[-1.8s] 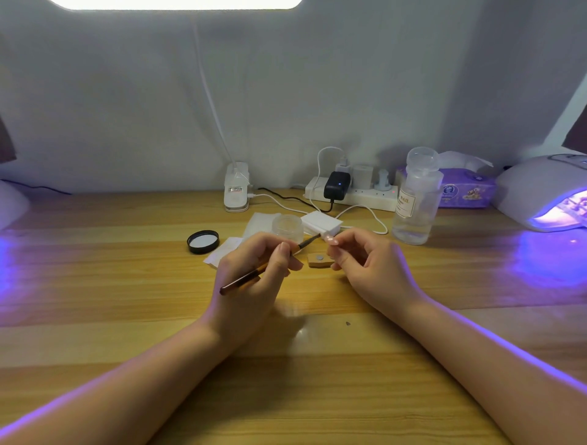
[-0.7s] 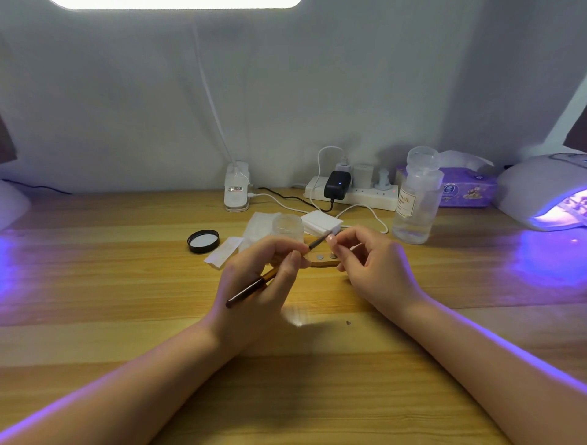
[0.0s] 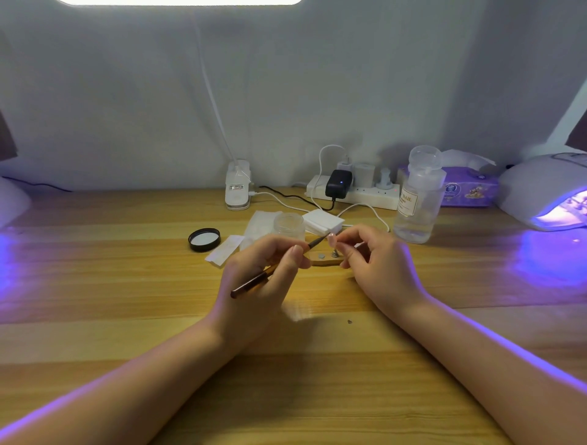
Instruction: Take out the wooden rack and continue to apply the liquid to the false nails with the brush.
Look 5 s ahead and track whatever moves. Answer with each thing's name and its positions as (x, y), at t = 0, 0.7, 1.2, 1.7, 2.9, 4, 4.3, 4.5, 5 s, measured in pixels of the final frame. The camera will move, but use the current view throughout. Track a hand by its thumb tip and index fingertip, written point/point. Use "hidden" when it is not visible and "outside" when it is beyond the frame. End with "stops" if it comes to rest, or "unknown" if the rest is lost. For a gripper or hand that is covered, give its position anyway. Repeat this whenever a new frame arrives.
left hand: (297, 249)/(307, 246) (301, 251)/(311, 247) (300, 253)/(311, 250) (296, 253)/(308, 253) (286, 239)/(302, 239) (300, 252)/(312, 242) (298, 255)/(316, 254) (293, 246)/(307, 245) (309, 249)/(313, 244)

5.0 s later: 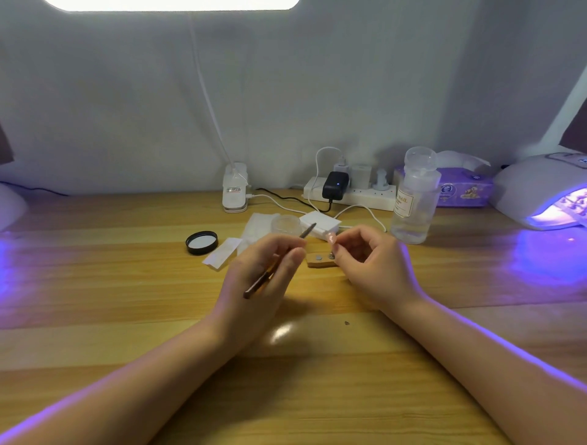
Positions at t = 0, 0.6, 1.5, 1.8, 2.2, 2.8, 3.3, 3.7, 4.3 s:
brown nail brush: (280, 261) (295, 253) (295, 252) (290, 251) (301, 255) (278, 248) (240, 180) (275, 191) (271, 189)
pink false nail on metal stand: (331, 239) (326, 243) (327, 254) stops
left hand: (305, 251)/(309, 246) (316, 264)/(315, 227) (315, 270)/(317, 225) (316, 261)/(312, 225) (323, 275)/(322, 228) (299, 246)/(303, 220) (259, 178)/(256, 187) (287, 189)/(282, 203) (282, 184)/(281, 200)
right hand: (335, 247)/(330, 241) (324, 253)/(324, 246) (322, 257)/(326, 262) (335, 257)/(334, 262) (327, 257)/(324, 257) (322, 264)/(345, 272) (324, 257)/(326, 256) stops

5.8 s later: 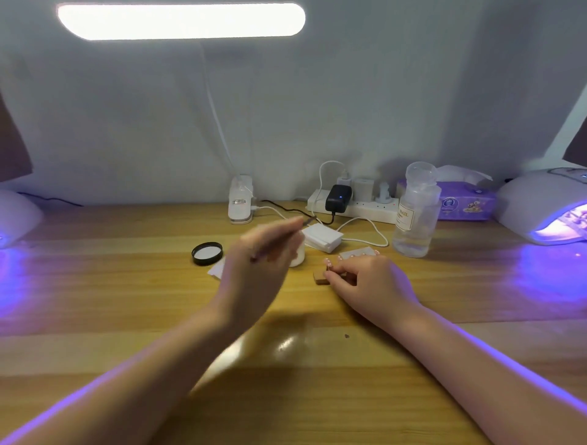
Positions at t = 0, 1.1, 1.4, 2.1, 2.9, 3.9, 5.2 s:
brown nail brush: (280, 239) (287, 268) (283, 279) (277, 287) (279, 277) (299, 272) (310, 280)
pink false nail on metal stand: (327, 264) (328, 268) (329, 257) (329, 255) (332, 253) (325, 260) (322, 265)
left hand: (297, 238)/(307, 219) (309, 259)/(306, 249) (299, 265)/(307, 263) (294, 270)/(303, 275) (295, 259)/(305, 262) (316, 282)/(312, 256) (331, 299)/(327, 264)
right hand: (326, 268)/(326, 272) (326, 273)/(324, 272) (332, 264)/(328, 260) (334, 262)/(329, 254) (333, 262)/(330, 260) (325, 260)/(329, 269) (338, 268)/(338, 275)

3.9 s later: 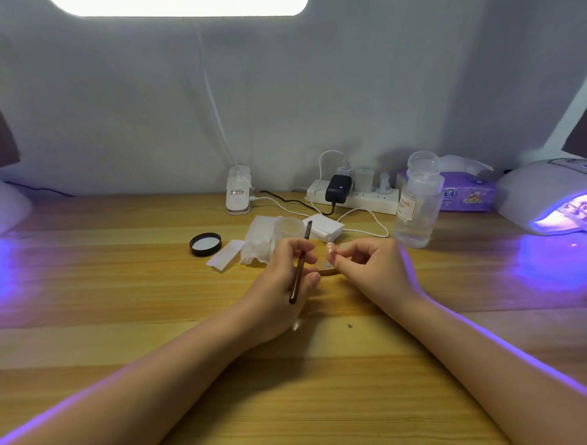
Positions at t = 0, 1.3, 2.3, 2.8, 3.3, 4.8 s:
brown nail brush: (301, 262) (313, 270) (307, 265) (306, 264) (297, 263) (296, 272)
pink false nail on metal stand: hidden (344, 255) (337, 252) (335, 255) (336, 257) (337, 241)
left hand: (318, 273)/(315, 245) (333, 289)/(330, 254) (332, 285)/(321, 251) (331, 281)/(319, 248) (318, 268)/(314, 249) (309, 256)/(321, 253)
right hand: (327, 250)/(331, 259) (340, 258)/(339, 265) (337, 253)/(336, 260) (335, 254)/(334, 257) (334, 260)/(331, 259) (337, 247)/(335, 241)

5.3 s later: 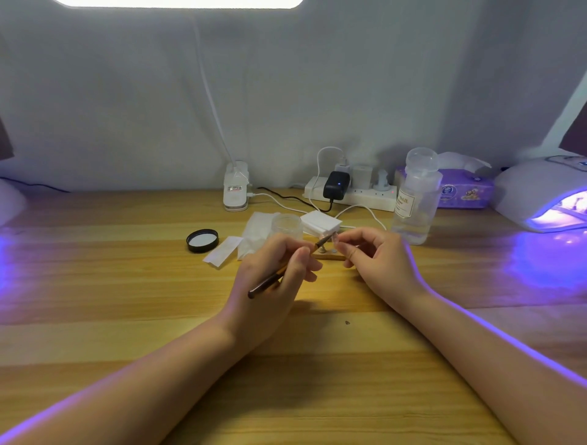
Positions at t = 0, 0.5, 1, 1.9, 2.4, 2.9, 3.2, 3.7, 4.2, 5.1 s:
brown nail brush: (291, 265) (287, 261) (289, 264) (287, 273) (285, 267) (281, 259) (285, 263) (288, 263) (289, 266) (287, 273)
left hand: (306, 247)/(318, 244) (297, 241)/(311, 246) (311, 254)/(311, 244) (305, 259)/(314, 256) (303, 255)/(312, 254) (296, 244)/(305, 242) (299, 247)/(309, 249) (304, 253)/(315, 248) (308, 253)/(318, 247) (303, 258)/(317, 258)

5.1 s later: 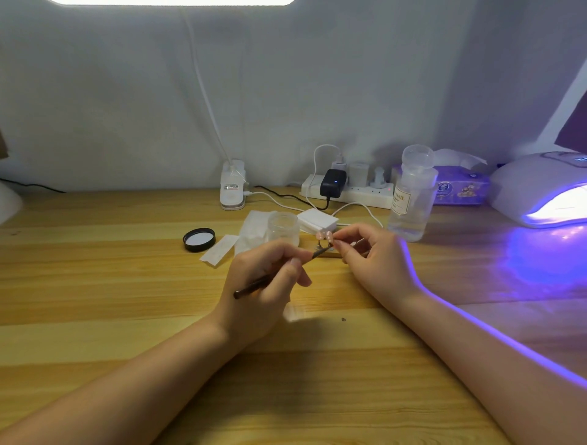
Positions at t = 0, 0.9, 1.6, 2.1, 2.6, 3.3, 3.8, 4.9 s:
brown nail brush: (283, 271) (288, 265) (285, 263) (282, 261) (281, 259) (283, 260) (286, 271) (296, 247)
left hand: (299, 256)/(313, 256) (305, 251)/(314, 241) (301, 247)/(310, 244) (295, 244)/(310, 244) (293, 244)/(310, 242) (295, 246)/(310, 242) (303, 254)/(317, 252) (319, 271)/(311, 224)

